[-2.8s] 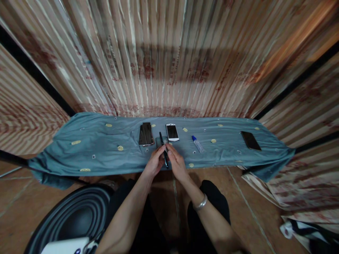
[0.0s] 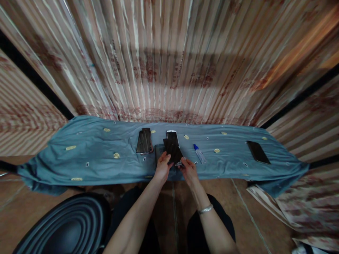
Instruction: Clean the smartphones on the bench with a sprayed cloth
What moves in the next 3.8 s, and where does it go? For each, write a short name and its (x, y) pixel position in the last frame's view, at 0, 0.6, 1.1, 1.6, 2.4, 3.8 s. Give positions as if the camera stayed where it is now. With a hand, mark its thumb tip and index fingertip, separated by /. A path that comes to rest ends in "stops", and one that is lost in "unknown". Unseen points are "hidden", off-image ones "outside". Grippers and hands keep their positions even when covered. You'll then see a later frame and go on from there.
black smartphone: (173, 150) (167, 159) (164, 161) (162, 157) (162, 157) (170, 162)
small grey cleaning cloth: (180, 164) (174, 175) (171, 176) (169, 170) (172, 172) (180, 185)
left hand: (171, 155)/(168, 152) (160, 160)/(157, 157) (159, 168)/(157, 159) (158, 167)/(156, 154) (160, 159)/(158, 159) (163, 166)/(162, 161)
right hand: (180, 158)/(180, 160) (175, 169)/(175, 171) (171, 169)/(170, 171) (169, 163)/(167, 167) (169, 162)/(169, 169) (175, 178)/(176, 183)

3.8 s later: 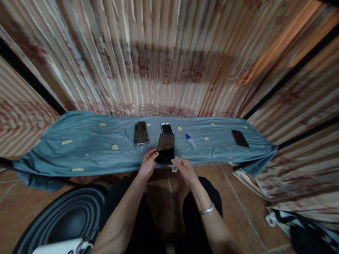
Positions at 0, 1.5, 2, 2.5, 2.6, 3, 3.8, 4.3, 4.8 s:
black smartphone: (166, 147) (168, 150) (166, 161) (167, 157) (173, 152) (173, 148) (164, 156) (165, 159) (161, 159)
small grey cleaning cloth: (175, 165) (179, 169) (181, 181) (180, 178) (184, 171) (183, 168) (184, 160) (164, 141) (158, 144)
left hand: (160, 152)/(158, 149) (165, 152)/(166, 151) (160, 149)/(159, 145) (161, 150)/(163, 148) (167, 160)/(170, 155) (169, 163)/(170, 154) (156, 149)/(170, 150) (161, 150)/(168, 149) (158, 150)/(164, 146)
right hand: (171, 159)/(172, 165) (173, 164)/(175, 169) (175, 177)/(176, 181) (174, 172)/(176, 179) (179, 167)/(180, 173) (178, 163)/(178, 167) (184, 160)/(181, 155) (168, 144)/(163, 136) (162, 152)/(157, 139)

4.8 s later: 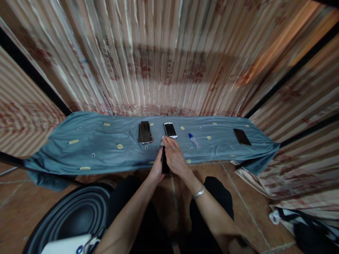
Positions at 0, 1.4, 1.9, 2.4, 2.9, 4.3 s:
black smartphone: (166, 157) (163, 155) (162, 151) (163, 152) (161, 149) (158, 148)
small grey cleaning cloth: (163, 143) (159, 139) (165, 141) (163, 142) (157, 149) (160, 153)
left hand: (163, 148)/(168, 144) (158, 147)/(165, 142) (156, 147)/(164, 142) (158, 147)/(166, 143) (156, 146)/(164, 144) (151, 145)/(162, 144)
right hand: (167, 150)/(161, 137) (165, 146)/(158, 135) (169, 146)/(163, 136) (167, 147)/(162, 136) (162, 156)/(154, 145) (165, 158)/(157, 149)

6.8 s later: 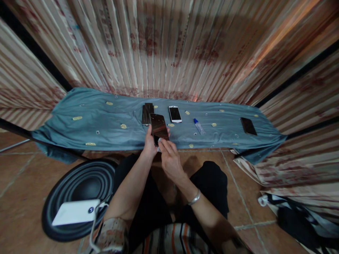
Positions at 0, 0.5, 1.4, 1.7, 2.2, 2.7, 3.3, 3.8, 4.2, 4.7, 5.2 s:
black smartphone: (159, 130) (162, 129) (162, 135) (163, 134) (163, 137) (165, 134) (165, 131) (162, 131) (160, 128) (170, 128) (173, 124)
small grey cleaning cloth: (160, 145) (157, 140) (157, 119) (164, 120) (157, 119) (166, 119) (172, 120) (171, 134) (173, 143) (173, 140) (172, 135)
left hand: (150, 125)/(165, 123) (155, 126)/(167, 125) (156, 128)/(163, 122) (156, 128)/(162, 123) (158, 127)/(164, 123) (157, 127)/(168, 127) (159, 125)/(167, 125) (155, 124)/(165, 124) (151, 122)/(162, 119) (161, 121)/(174, 120) (163, 118)/(177, 121)
right hand: (163, 151)/(157, 140) (161, 145)/(153, 133) (165, 123)/(157, 114) (167, 122)/(160, 115) (163, 121)/(153, 111) (169, 120)/(163, 114) (170, 119)/(167, 121) (170, 133)/(167, 136) (174, 146)/(170, 138) (176, 143)/(171, 133) (175, 140)/(170, 127)

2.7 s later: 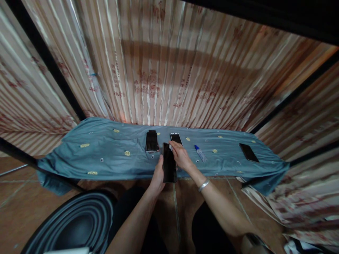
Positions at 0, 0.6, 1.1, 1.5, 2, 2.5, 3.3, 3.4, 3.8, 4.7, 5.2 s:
black smartphone: (169, 162) (170, 159) (167, 159) (165, 156) (174, 155) (176, 151) (177, 164) (177, 162) (178, 158) (171, 155) (171, 156)
small grey cleaning cloth: (171, 147) (176, 147) (175, 163) (177, 172) (177, 169) (176, 164) (177, 152) (177, 150) (177, 145) (178, 158) (179, 180)
left hand: (162, 155)/(172, 155) (163, 154)/(171, 153) (160, 152)/(170, 152) (156, 150)/(167, 147) (165, 149)/(178, 148) (168, 146)/(180, 148) (171, 150)/(177, 149) unknown
right hand: (173, 148)/(167, 142) (174, 147)/(171, 148) (175, 162)/(171, 164) (179, 176)/(175, 167) (181, 173)/(176, 162) (179, 168)/(174, 155) (177, 157)/(170, 149) (176, 151)/(170, 144) (179, 146)/(173, 143) (177, 153)/(173, 154) (182, 176)/(178, 173)

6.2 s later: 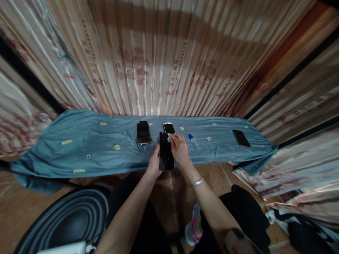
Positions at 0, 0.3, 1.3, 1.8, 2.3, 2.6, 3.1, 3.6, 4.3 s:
black smartphone: (166, 152) (165, 155) (156, 147) (161, 149) (160, 149) (163, 150) (170, 154) (174, 145) (172, 133)
small grey cleaning cloth: (169, 138) (162, 137) (159, 159) (170, 151) (170, 165) (173, 170) (178, 177) (183, 164) (180, 145)
left hand: (160, 145)/(168, 144) (159, 144)/(167, 142) (148, 142)/(159, 141) (154, 142)/(164, 142) (153, 143)/(161, 144) (155, 144)/(163, 144) (163, 147)/(171, 147) (165, 144)/(170, 143) (171, 141)/(168, 138)
right hand: (172, 140)/(166, 136) (165, 140)/(158, 135) (163, 166)/(156, 160) (170, 152)/(168, 147) (171, 160)/(168, 160) (175, 163)/(171, 165) (176, 166)/(177, 168) (179, 155)/(182, 157) (176, 137)/(178, 140)

